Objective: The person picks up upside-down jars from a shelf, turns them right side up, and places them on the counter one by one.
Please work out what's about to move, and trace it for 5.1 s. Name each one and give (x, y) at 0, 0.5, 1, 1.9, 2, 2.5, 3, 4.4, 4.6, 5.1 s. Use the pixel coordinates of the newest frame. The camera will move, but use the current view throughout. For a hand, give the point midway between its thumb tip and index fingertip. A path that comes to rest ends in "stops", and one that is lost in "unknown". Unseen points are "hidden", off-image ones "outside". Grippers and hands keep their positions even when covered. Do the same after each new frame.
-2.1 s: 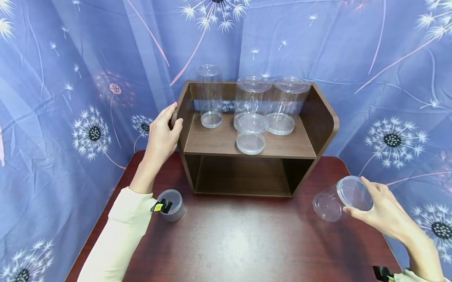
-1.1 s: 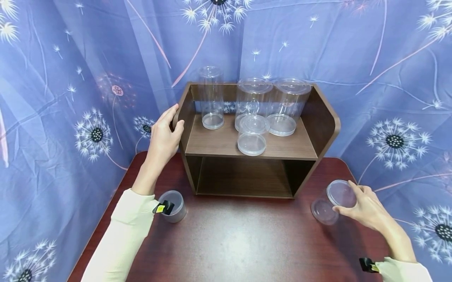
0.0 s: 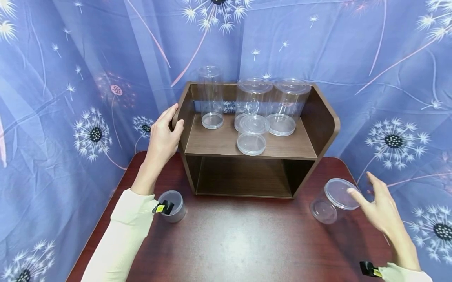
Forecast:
short clear plastic jar with lid: (253, 135) (253, 135) (253, 135) (253, 135) (253, 135) (253, 135) (252, 135) (274, 137) (282, 138) (302, 144)
right hand: (362, 181) (377, 166) (360, 152) (294, 132) (286, 131) (267, 127) (258, 125) (283, 129) (291, 130) (313, 137)

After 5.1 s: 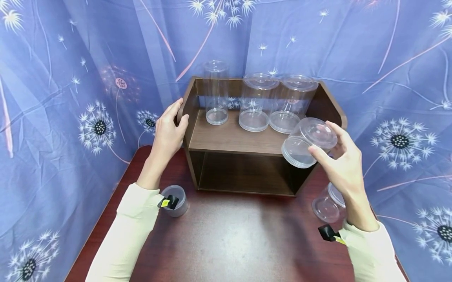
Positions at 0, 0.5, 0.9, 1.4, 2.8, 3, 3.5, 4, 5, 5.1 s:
short clear plastic jar with lid: (309, 143) (313, 155) (305, 169) (291, 182) (268, 196) (267, 197) (267, 197) (263, 199) (255, 204) (254, 204)
right hand: (320, 135) (326, 149) (318, 163) (303, 176) (279, 192) (278, 193) (278, 194) (275, 196) (268, 201) (267, 202)

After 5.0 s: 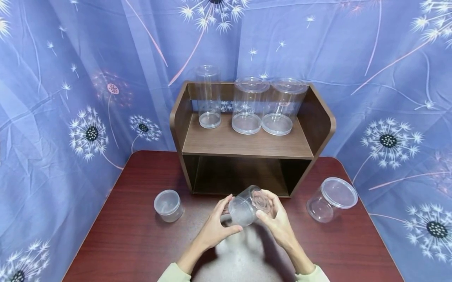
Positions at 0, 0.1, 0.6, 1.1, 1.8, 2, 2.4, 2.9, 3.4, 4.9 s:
short clear plastic jar with lid: (249, 206) (248, 206) (246, 207) (241, 208) (232, 207) (228, 207) (222, 207) (218, 211) (217, 213) (201, 199)
left hand: (239, 211) (240, 211) (241, 212) (237, 211) (228, 208) (224, 207) (217, 207) (213, 210) (213, 212) (200, 196)
right hand: (261, 203) (260, 204) (258, 205) (258, 204) (277, 189) (290, 181) (318, 164) (339, 128) (331, 117) (331, 118)

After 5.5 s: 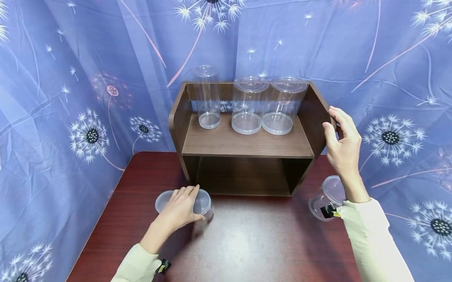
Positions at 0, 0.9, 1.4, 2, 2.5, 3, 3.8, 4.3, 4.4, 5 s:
left hand: (204, 202) (203, 204) (203, 203) (206, 189) (206, 154) (195, 108) (201, 76) (202, 72) (202, 73) (208, 71)

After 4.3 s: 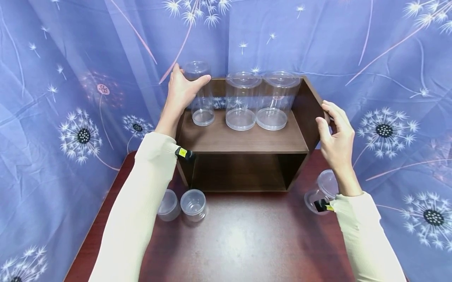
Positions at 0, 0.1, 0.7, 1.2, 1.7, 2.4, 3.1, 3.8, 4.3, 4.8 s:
tall narrow clear plastic jar with lid: (200, 93) (200, 93) (200, 93) (198, 94) (195, 100) (193, 115) (196, 143) (210, 178) (218, 182) (221, 181)
left hand: (194, 69) (194, 69) (200, 67) (198, 66) (195, 72) (191, 86) (190, 117) (204, 157) (209, 163) (209, 165)
right hand: (323, 111) (323, 111) (323, 111) (323, 112) (323, 112) (322, 112) (323, 111) (324, 109) (337, 120) (327, 152)

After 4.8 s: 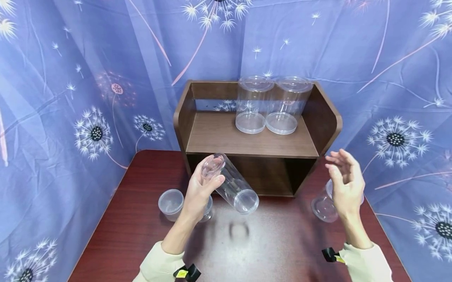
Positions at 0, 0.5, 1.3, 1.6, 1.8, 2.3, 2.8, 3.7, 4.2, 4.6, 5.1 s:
tall narrow clear plastic jar with lid: (232, 183) (237, 183) (243, 185) (243, 186) (245, 187) (246, 188) (250, 188) (274, 199) (301, 202) (332, 211) (370, 214)
left hand: (220, 167) (225, 167) (227, 168) (227, 169) (227, 170) (228, 171) (223, 169) (175, 125) (181, 110) stops
right hand: (338, 158) (301, 186) (267, 204) (263, 205) (264, 204) (264, 205) (271, 204) (303, 201) (331, 202) (363, 210) (408, 211)

